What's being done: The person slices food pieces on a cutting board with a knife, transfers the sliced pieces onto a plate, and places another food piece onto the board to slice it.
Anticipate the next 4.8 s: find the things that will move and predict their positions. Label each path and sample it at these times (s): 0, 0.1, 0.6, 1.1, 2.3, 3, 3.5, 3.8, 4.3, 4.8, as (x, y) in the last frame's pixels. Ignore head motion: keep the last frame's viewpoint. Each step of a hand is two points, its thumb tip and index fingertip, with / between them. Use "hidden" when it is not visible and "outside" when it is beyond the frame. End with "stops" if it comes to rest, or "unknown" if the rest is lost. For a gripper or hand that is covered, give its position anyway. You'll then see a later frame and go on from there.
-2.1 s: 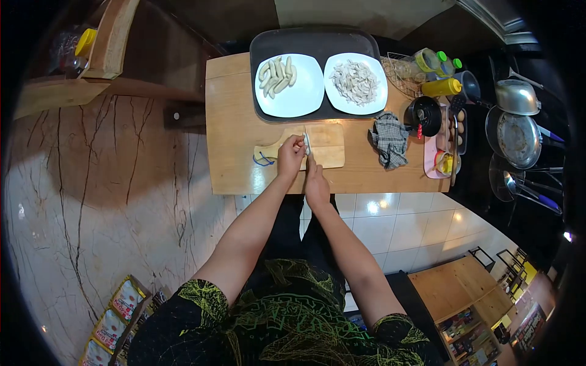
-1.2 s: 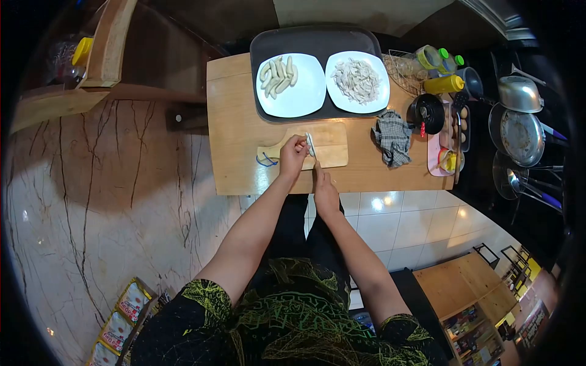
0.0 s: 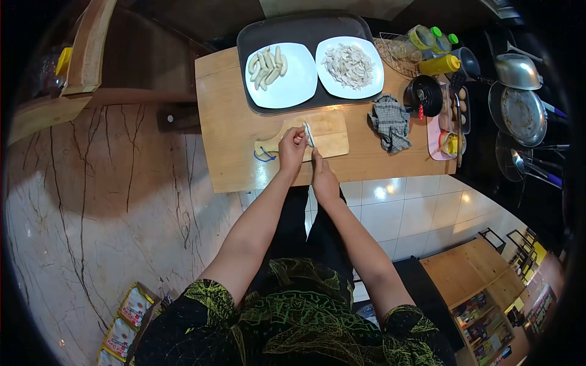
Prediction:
kitchen knife: (312, 142) (310, 139) (310, 138) (312, 137) (330, 139) (332, 143) (334, 143) (334, 144) (340, 146) (333, 148)
pale sausage-shaped food piece: (309, 135) (308, 133) (308, 133) (314, 136) (314, 137) (319, 140) (320, 138) (317, 140) (325, 144) (318, 139)
pale halved food strip: hidden hidden hidden (306, 133) (298, 126) (292, 125) (298, 123) stops
left hand: (306, 137)/(305, 128) (305, 137)/(304, 129) (306, 136)/(305, 128) (307, 135)/(305, 126) (298, 137)/(301, 128) (314, 142)/(316, 137) (313, 146)/(315, 137) (309, 141)/(309, 135) (320, 143)/(325, 133) (323, 160)/(327, 145)
right hand: (316, 169)/(315, 147) (314, 166)/(313, 144) (314, 169)/(312, 145) (315, 166)/(315, 142) (336, 154)/(337, 158) (337, 157)/(335, 166) (342, 158)/(342, 165) (339, 159)/(338, 167) (345, 161)/(342, 168) (342, 163)/(347, 169)

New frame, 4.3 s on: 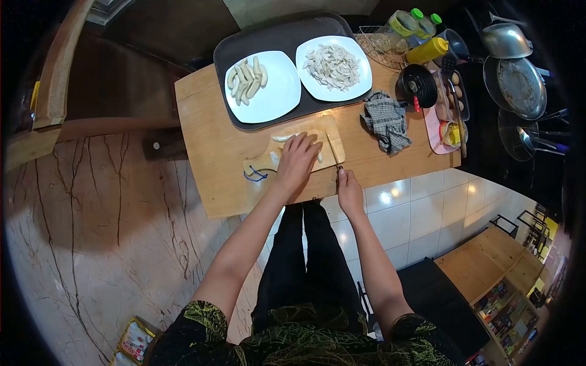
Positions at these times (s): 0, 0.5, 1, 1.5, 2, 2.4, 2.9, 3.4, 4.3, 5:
pale sausage-shaped food piece: (318, 154) (310, 149) (310, 149) (308, 148) (311, 146) (310, 142) stops
left hand: (313, 153)/(316, 142) (318, 171)/(320, 155) (318, 176)/(318, 154) (319, 175)/(319, 155) (321, 171)/(321, 152) (320, 165)/(321, 146) (316, 165)/(318, 146) stops
right hand: (342, 169)/(340, 178) (339, 173)/(346, 178) (340, 178)/(347, 182) (335, 173)/(343, 176) (340, 175)/(348, 179) (336, 164)/(345, 168) (337, 166)/(345, 169) (343, 170)/(350, 173) (339, 164)/(347, 168) (346, 178)/(337, 158)

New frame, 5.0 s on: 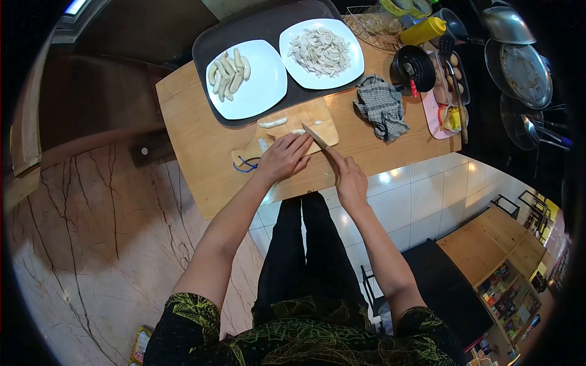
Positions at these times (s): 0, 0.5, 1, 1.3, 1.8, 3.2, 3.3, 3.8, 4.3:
kitchen knife: (320, 141) (313, 138) (320, 142) (306, 130) (315, 137) (319, 141) (320, 144) (312, 137) (321, 144)
right hand: (341, 169)/(330, 149) (335, 163)/(323, 144) (340, 167)/(329, 149) (327, 155)/(316, 138) (337, 162)/(325, 144) (338, 161)/(332, 147) (338, 165)/(331, 152) (331, 158)/(323, 144) (339, 165)/(331, 150)

